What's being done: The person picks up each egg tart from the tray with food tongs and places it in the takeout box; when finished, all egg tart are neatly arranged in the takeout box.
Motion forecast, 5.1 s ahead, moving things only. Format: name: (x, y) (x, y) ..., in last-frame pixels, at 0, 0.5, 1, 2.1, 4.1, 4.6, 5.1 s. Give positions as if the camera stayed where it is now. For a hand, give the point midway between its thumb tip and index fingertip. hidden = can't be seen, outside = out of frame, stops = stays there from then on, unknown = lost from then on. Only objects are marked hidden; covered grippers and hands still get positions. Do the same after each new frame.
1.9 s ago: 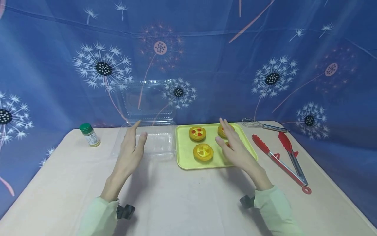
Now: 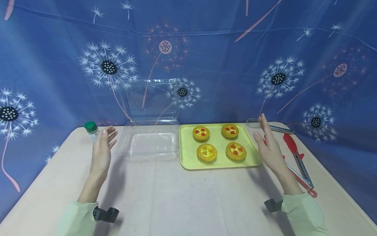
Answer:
red-tipped metal food tongs: (295, 164) (295, 164) (295, 164) (295, 164) (292, 161) (289, 147) (272, 138)
left hand: (110, 129) (104, 133) (106, 140) (120, 148) stops

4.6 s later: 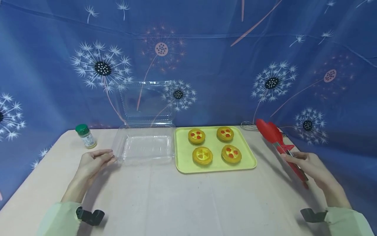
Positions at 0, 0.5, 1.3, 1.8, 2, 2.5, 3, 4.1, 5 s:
red-tipped metal food tongs: (285, 150) (269, 141) (252, 140) (250, 139) (250, 139) (249, 140) (248, 139) (229, 134) (201, 137)
egg tart with red fruit pieces: (225, 134) (225, 134) (225, 134) (225, 134) (225, 134) (225, 134) (226, 133) (202, 126) (175, 131)
right hand: (295, 154) (275, 145) (260, 148) (259, 148) (259, 148) (257, 148) (258, 148) (235, 137) (208, 141)

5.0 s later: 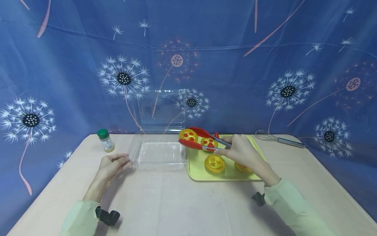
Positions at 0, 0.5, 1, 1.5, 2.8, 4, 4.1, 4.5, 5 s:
red-tipped metal food tongs: (213, 143) (194, 147) (182, 150) (177, 150) (166, 151) (172, 146) (174, 144) (196, 143) (234, 145)
egg tart with red fruit pieces: (188, 137) (169, 143) (160, 147) (156, 148) (146, 153) (145, 157) stops
right hand: (220, 147) (203, 157) (190, 160) (185, 159) (176, 159) (178, 150) (181, 147) (203, 144) (243, 147)

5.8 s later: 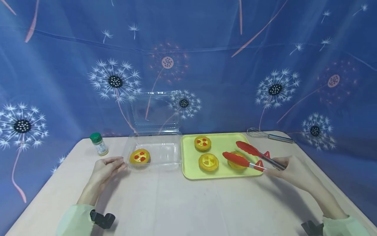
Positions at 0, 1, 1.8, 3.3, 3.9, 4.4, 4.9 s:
red-tipped metal food tongs: (263, 163) (264, 170) (257, 157) (186, 146) (177, 146) (174, 147) (174, 147)
egg tart with red fruit pieces: (237, 161) (238, 160) (229, 145) (166, 142) (159, 144) (157, 146) (156, 147)
right hand: (271, 167) (273, 174) (265, 160) (195, 155) (185, 152) (182, 153) (181, 154)

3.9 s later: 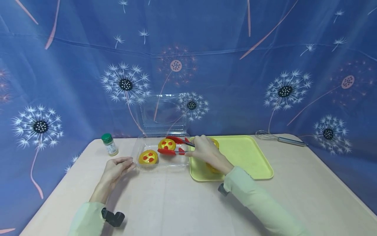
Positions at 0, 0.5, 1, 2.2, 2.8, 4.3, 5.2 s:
red-tipped metal food tongs: (185, 147) (182, 149) (182, 149) (199, 142) (228, 142) (229, 149) (222, 145)
egg tart with red fruit pieces: (214, 143) (214, 143) (214, 143) (214, 143) (214, 143) (208, 144) (196, 137)
right hand: (193, 154) (190, 155) (188, 155) (207, 145) (235, 145) (239, 158) (229, 148)

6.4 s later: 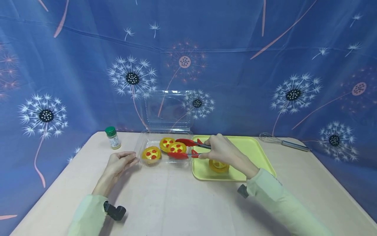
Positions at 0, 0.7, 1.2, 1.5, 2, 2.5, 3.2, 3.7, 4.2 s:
red-tipped metal food tongs: (197, 150) (194, 148) (192, 148) (192, 148) (191, 144) (192, 145) (193, 143) stops
right hand: (206, 158) (204, 156) (201, 156) (202, 156) (201, 151) (202, 152) (203, 148) stops

